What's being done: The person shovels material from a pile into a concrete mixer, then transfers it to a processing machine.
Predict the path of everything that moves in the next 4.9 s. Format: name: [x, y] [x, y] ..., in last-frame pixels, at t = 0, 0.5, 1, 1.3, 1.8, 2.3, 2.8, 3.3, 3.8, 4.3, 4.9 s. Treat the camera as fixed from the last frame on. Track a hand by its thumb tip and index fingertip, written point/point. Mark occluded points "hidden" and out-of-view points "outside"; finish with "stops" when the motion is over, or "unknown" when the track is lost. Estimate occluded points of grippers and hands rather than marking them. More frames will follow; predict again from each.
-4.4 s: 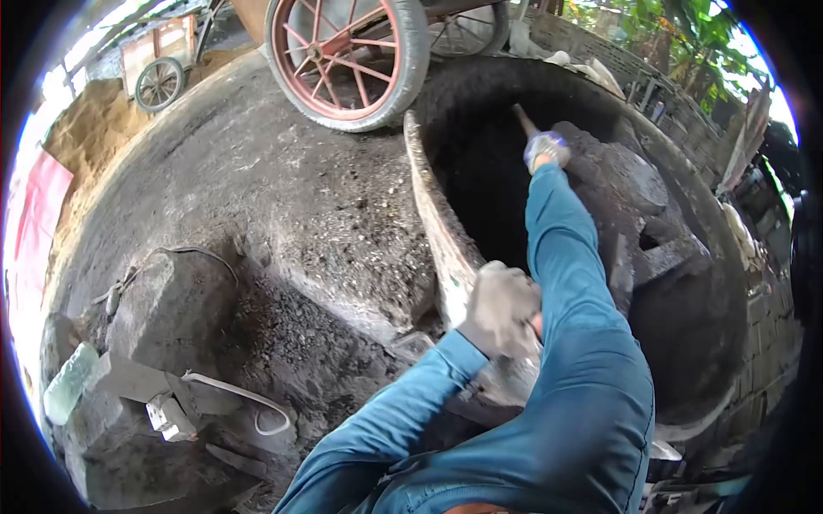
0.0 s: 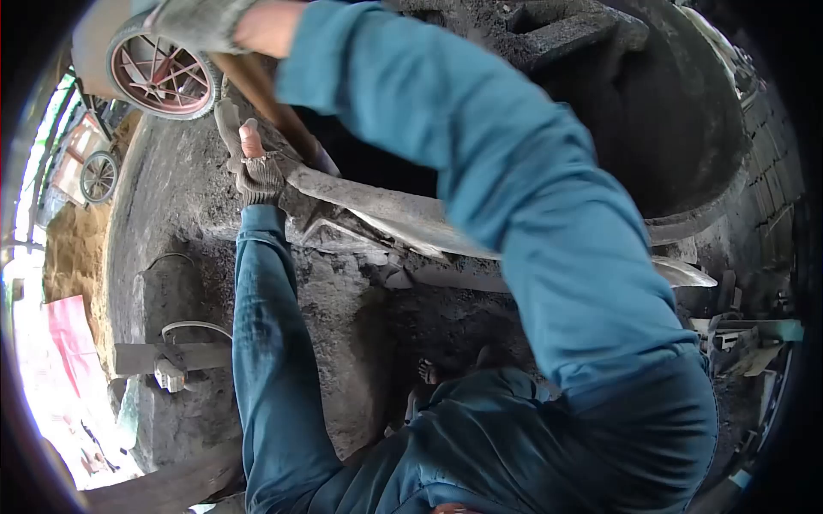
wooden shovel with blue grip: [270, 109] [277, 95] [295, 64] [223, 6] outside outside outside [698, 494] outside outside outside

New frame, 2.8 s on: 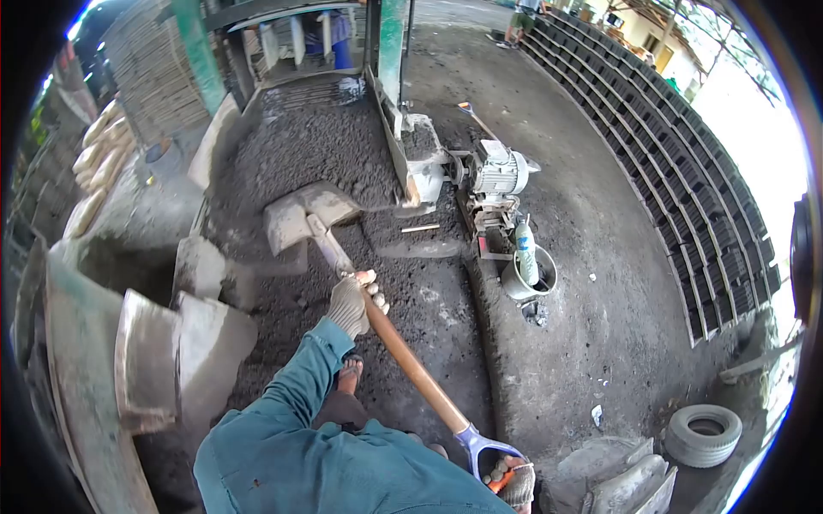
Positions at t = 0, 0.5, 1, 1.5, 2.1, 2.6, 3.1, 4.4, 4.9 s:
wooden shovel with blue grip: [369, 306] [319, 181] [400, 314] [378, 243] [384, 192] [325, 235] [283, 144] [260, 508] outside
left hand: [371, 272]/[370, 279] [318, 134]/[316, 144] [416, 296]/[409, 307] [386, 214]/[382, 222] [371, 159]/[400, 172] [327, 212]/[389, 209] [283, 138]/[303, 140] [244, 478]/[251, 474] [238, 492]/[241, 489]
right hand: [516, 458]/[501, 467] [394, 302]/[394, 305] [499, 480]/[492, 472] [463, 429]/[465, 426] [618, 387]/[635, 383] unknown

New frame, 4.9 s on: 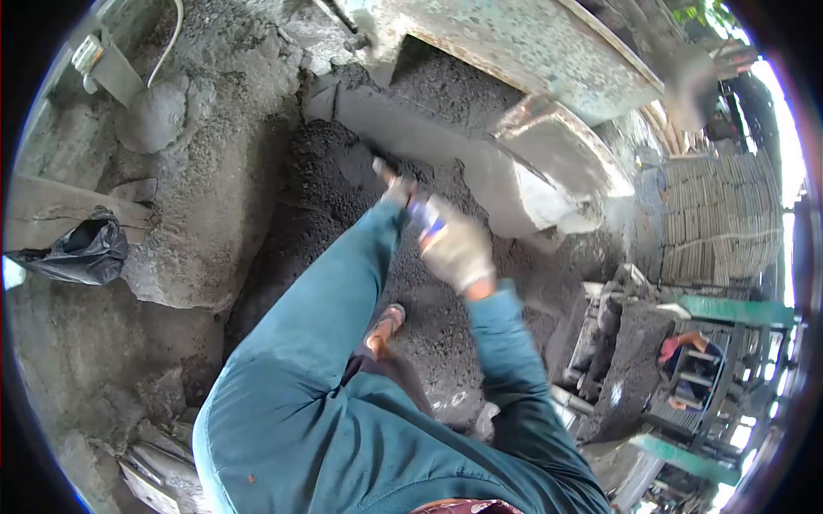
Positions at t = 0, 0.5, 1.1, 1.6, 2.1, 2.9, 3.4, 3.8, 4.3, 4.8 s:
wooden shovel with blue grip: [401, 189] [395, 184] [398, 281] [304, 347] [303, 301] [474, 324] [617, 373] [331, 291] [256, 311] [293, 287]
left hand: [415, 182]/[420, 190] [419, 187]/[417, 192] [381, 325]/[400, 323] [235, 433]/[247, 424] [240, 372]/[254, 370] [288, 331]/[305, 336] [491, 427]/[494, 387] [212, 340]/[229, 353] [206, 400]/[218, 395] [216, 376]/[232, 380]
right hand: [431, 245]/[436, 208] [452, 277]/[448, 227] [409, 223]/[397, 239] [298, 335]/[301, 332] [303, 287]/[302, 290] [473, 317]/[475, 318] [634, 351]/[631, 341] [342, 266]/[341, 270] [249, 302]/[249, 304] [284, 284]/[287, 288]

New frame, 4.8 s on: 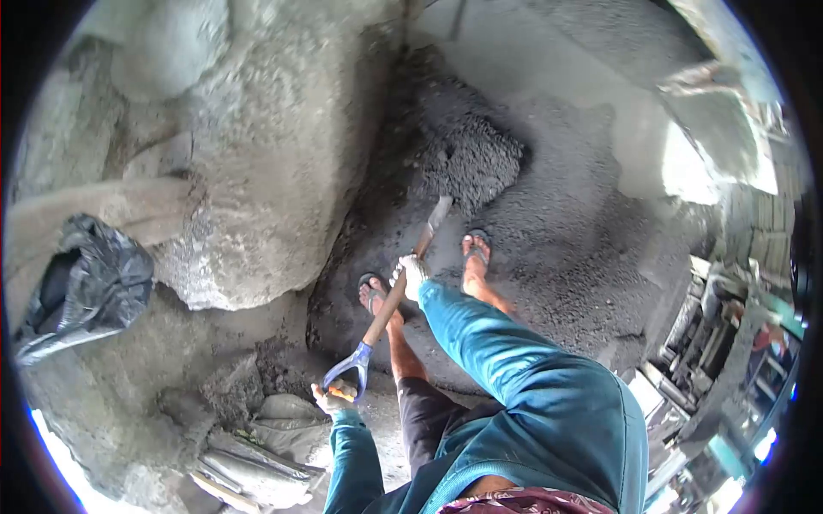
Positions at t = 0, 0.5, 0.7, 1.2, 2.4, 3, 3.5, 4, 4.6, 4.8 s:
wooden shovel with blue grip: [414, 261] [713, 310] [783, 348] [769, 381] [377, 245] [568, 304] hidden [746, 391] hidden [795, 258]
left hand: [310, 383]/[333, 388] [555, 267]/[551, 288] unknown
right hand: [400, 256]/[404, 261] [715, 293]/[712, 302] [777, 323]/[777, 323] [768, 368]/[766, 360] [368, 235]/[371, 238] [562, 290]/[562, 295] unknown

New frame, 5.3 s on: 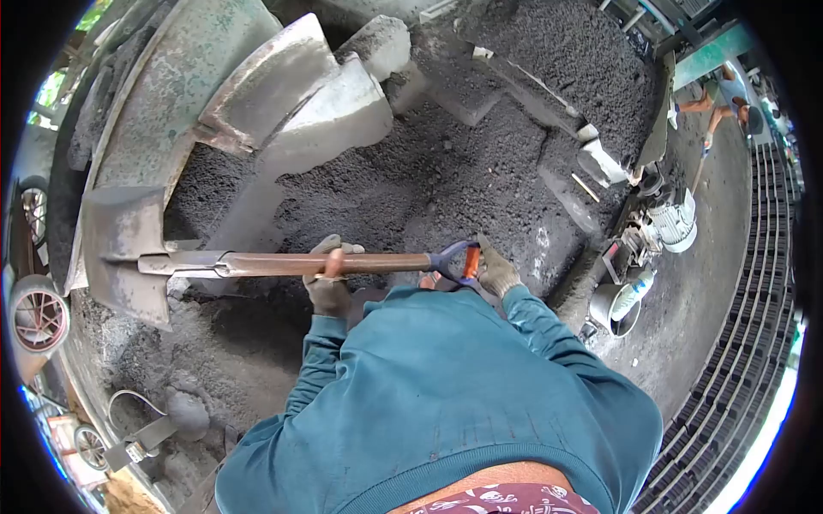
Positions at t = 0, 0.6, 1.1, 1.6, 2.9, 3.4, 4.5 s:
wooden shovel with blue grip: [283, 263] [428, 232] [455, 154] [477, 238] [437, 451] [449, 354] [456, 238]
left hand: [336, 253]/[334, 239] [416, 211]/[417, 219] [463, 179]/[462, 183] [482, 249]/[481, 251] [426, 446]/[423, 448] [448, 338]/[444, 344] [457, 232]/[454, 234]
right hand: [475, 273]/[483, 239] [569, 297]/[567, 294] [465, 215]/[459, 216] [514, 315]/[521, 317] [396, 504]/[406, 506] [417, 451]/[435, 452] [452, 302]/[453, 307]

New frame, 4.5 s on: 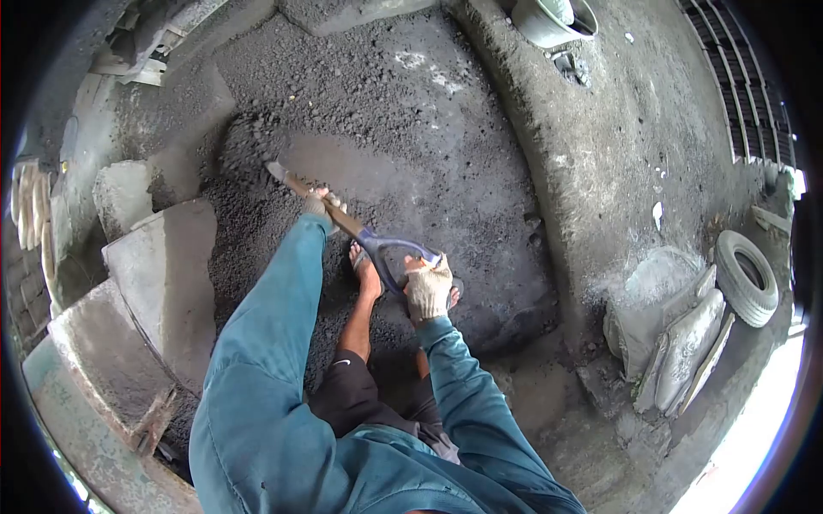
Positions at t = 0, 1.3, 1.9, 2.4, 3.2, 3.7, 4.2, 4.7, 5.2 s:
wooden shovel with blue grip: [321, 203] hidden [40, 258] [501, 312] [314, 299] [401, 351] hidden hidden [88, 289]

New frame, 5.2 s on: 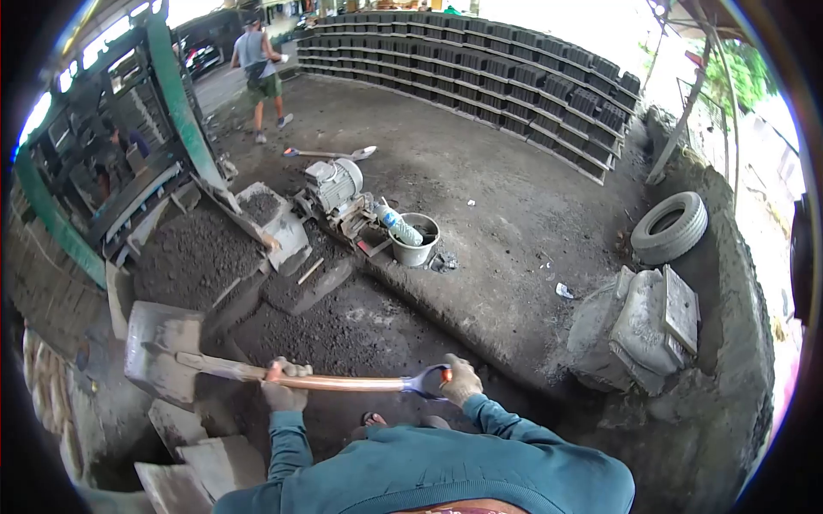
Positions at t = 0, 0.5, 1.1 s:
wooden shovel with blue grip: [276, 378] [307, 380] [219, 309]
left hand: [274, 362]/[282, 367] [303, 371]/[314, 367] [215, 291]/[216, 290]
right hand: [447, 381]/[450, 358] [497, 408]/[492, 411] [394, 364]/[396, 375]

